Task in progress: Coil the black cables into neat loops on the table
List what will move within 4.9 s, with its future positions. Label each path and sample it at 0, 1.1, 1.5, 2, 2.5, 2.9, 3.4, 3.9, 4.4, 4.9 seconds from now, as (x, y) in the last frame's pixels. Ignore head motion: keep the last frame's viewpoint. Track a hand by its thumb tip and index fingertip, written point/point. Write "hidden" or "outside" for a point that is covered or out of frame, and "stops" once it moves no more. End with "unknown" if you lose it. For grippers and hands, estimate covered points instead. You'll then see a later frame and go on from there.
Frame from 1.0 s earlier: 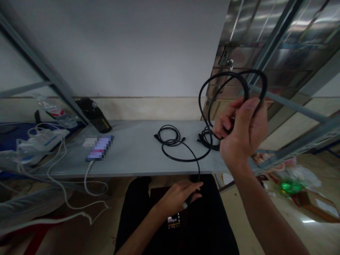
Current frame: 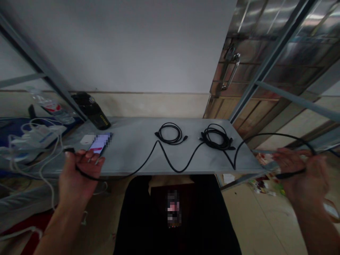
black cable: (183, 161) (178, 158) (189, 153) (205, 146) (215, 135) (213, 135) hidden hidden hidden hidden
black cable: (171, 133) (171, 133) (171, 133) (171, 133) (171, 133) (171, 133) (168, 133) (171, 124) (166, 124) (166, 125)
left hand: (68, 151)/(83, 158) (167, 144)/(177, 148) (183, 143)/(185, 151) (202, 136)/(204, 147) (172, 141)/(171, 135) (173, 145)/(173, 141) (166, 139)/(167, 140) (161, 134)/(161, 134) (162, 133)/(162, 134) (158, 131)/(157, 133)
right hand: (306, 152)/(290, 156) (174, 173)/(173, 173) (186, 173)/(184, 176) (194, 161)/(193, 164) (207, 141)/(213, 137) (206, 141)/(209, 136) (165, 143)/(165, 139) (166, 133)/(169, 135) (164, 136)/(165, 138) (167, 132)/(167, 133)

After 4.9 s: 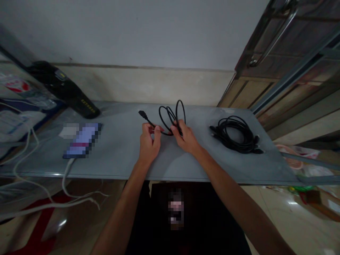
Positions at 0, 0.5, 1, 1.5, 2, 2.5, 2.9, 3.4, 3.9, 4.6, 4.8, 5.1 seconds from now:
black cable: (170, 119) (177, 115) (175, 117) (160, 115) (160, 113) (161, 114) (156, 113) (157, 113) (173, 110) (175, 117) (174, 119) (175, 116)
left hand: (158, 127)/(157, 129) (151, 124)/(149, 119) (147, 124)/(143, 117) (92, 126)/(88, 123) (97, 122)/(109, 120) (111, 122)/(109, 122) (114, 122)/(111, 120) (126, 117)/(125, 115) (163, 96)/(172, 98) (167, 104)/(179, 109) (170, 105)/(179, 108) (167, 104)/(173, 102)
right hand: (171, 128)/(170, 128) (191, 115)/(189, 116) (195, 114)/(187, 115) (228, 109)/(212, 114) (223, 109)/(209, 116) (215, 112)/(213, 118) (206, 109)/(202, 110) (185, 117)/(181, 112) (179, 122)/(174, 118) (170, 132)/(171, 129) (169, 133)/(170, 131) (172, 131)/(170, 129)

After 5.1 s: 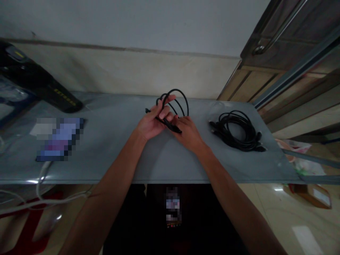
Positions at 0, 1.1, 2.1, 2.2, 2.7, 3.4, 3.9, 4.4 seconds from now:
black cable: (171, 111) (173, 119) (167, 115) (167, 115) (176, 117) (204, 107) (255, 124) (226, 127)
bundle of coiled black cables: (237, 131) (237, 131) (237, 131) (237, 131) (237, 131) (237, 131) (237, 131) (225, 131)
left hand: (162, 97)/(169, 94) (174, 106)/(176, 115) (158, 99)/(159, 100) (158, 99)/(161, 98) (168, 98)/(166, 110) (161, 94)/(167, 107) (154, 93)/(159, 103) (156, 93)/(162, 103)
right hand: (168, 128)/(166, 126) (161, 135)/(172, 138) (162, 133)/(168, 134) (159, 136)/(167, 133) (160, 133)/(167, 124) (211, 117)/(200, 132) (240, 130)/(240, 131) (207, 138)/(217, 132)

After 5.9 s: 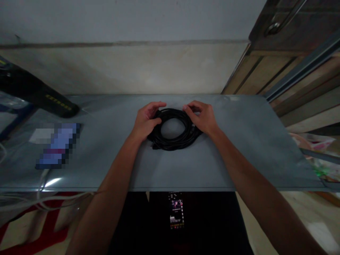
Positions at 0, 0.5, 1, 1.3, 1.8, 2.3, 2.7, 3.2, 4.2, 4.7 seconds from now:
bundle of coiled black cables: (173, 129) (174, 128) (174, 128) (174, 128) (174, 128) (174, 128) (174, 128) (174, 128) (186, 124) (235, 121)
left hand: (162, 122)/(166, 107) (140, 98)/(142, 99) (119, 93)/(130, 99) (119, 92)/(131, 99) (122, 94)/(132, 99) (122, 93)/(132, 98) (121, 94)/(129, 99) (123, 96)/(129, 98) (121, 97)/(126, 99) (124, 97)/(128, 98)
right hand: (182, 106)/(185, 112) (205, 93)/(197, 107) (215, 97)/(202, 103) (216, 92)/(205, 104) (216, 92)/(206, 105) (215, 91)/(206, 107) (215, 92)/(209, 108) (171, 125)/(183, 125) (178, 143)/(188, 136) (229, 136)/(235, 133)

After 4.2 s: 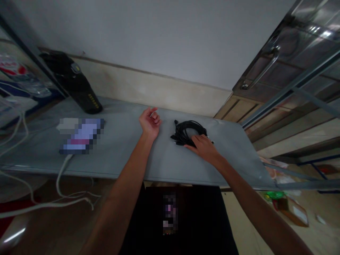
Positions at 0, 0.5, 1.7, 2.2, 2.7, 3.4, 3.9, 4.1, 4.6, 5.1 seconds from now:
black cable: hidden hidden hidden (191, 114) (176, 131) (174, 124) (195, 117) (193, 117) (187, 114) (184, 112)
bundle of coiled black cables: (190, 134) (223, 136) (227, 138) stops
left hand: (150, 106)/(155, 108) (152, 107)/(156, 108) (163, 103)/(172, 111) (183, 127)/(188, 130) (182, 126)/(182, 126) (169, 115)/(173, 114) (180, 114)/(177, 122) (182, 116)/(180, 121) (168, 105)/(170, 115) (149, 104)/(153, 107)
right hand: (184, 146)/(191, 143) (220, 146)/(223, 145) unknown

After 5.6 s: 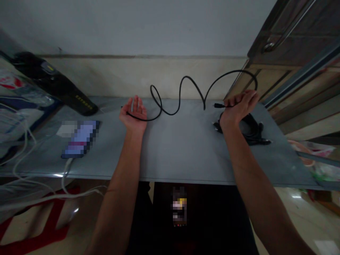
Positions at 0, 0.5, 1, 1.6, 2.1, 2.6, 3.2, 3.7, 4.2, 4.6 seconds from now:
black cable: (183, 96) (184, 95) (179, 100) (169, 107) (170, 113) (178, 119) (177, 121) stops
left hand: (129, 103)/(131, 99) (124, 105)/(123, 101) (138, 101)/(143, 96) (156, 98)/(166, 95) (153, 96)/(166, 95) (171, 104)/(173, 110) (170, 115)/(170, 109) (168, 117)/(172, 113) (170, 113)/(173, 112) (165, 103)/(164, 106)
right hand: (259, 89)/(242, 94) (260, 92)/(246, 97) (226, 88)/(216, 93) (168, 127)/(166, 127) (164, 132)/(169, 127) (174, 124)/(179, 133) (171, 127)/(180, 133) (184, 117)/(181, 115) (187, 116)/(181, 114) (194, 108)/(192, 106)

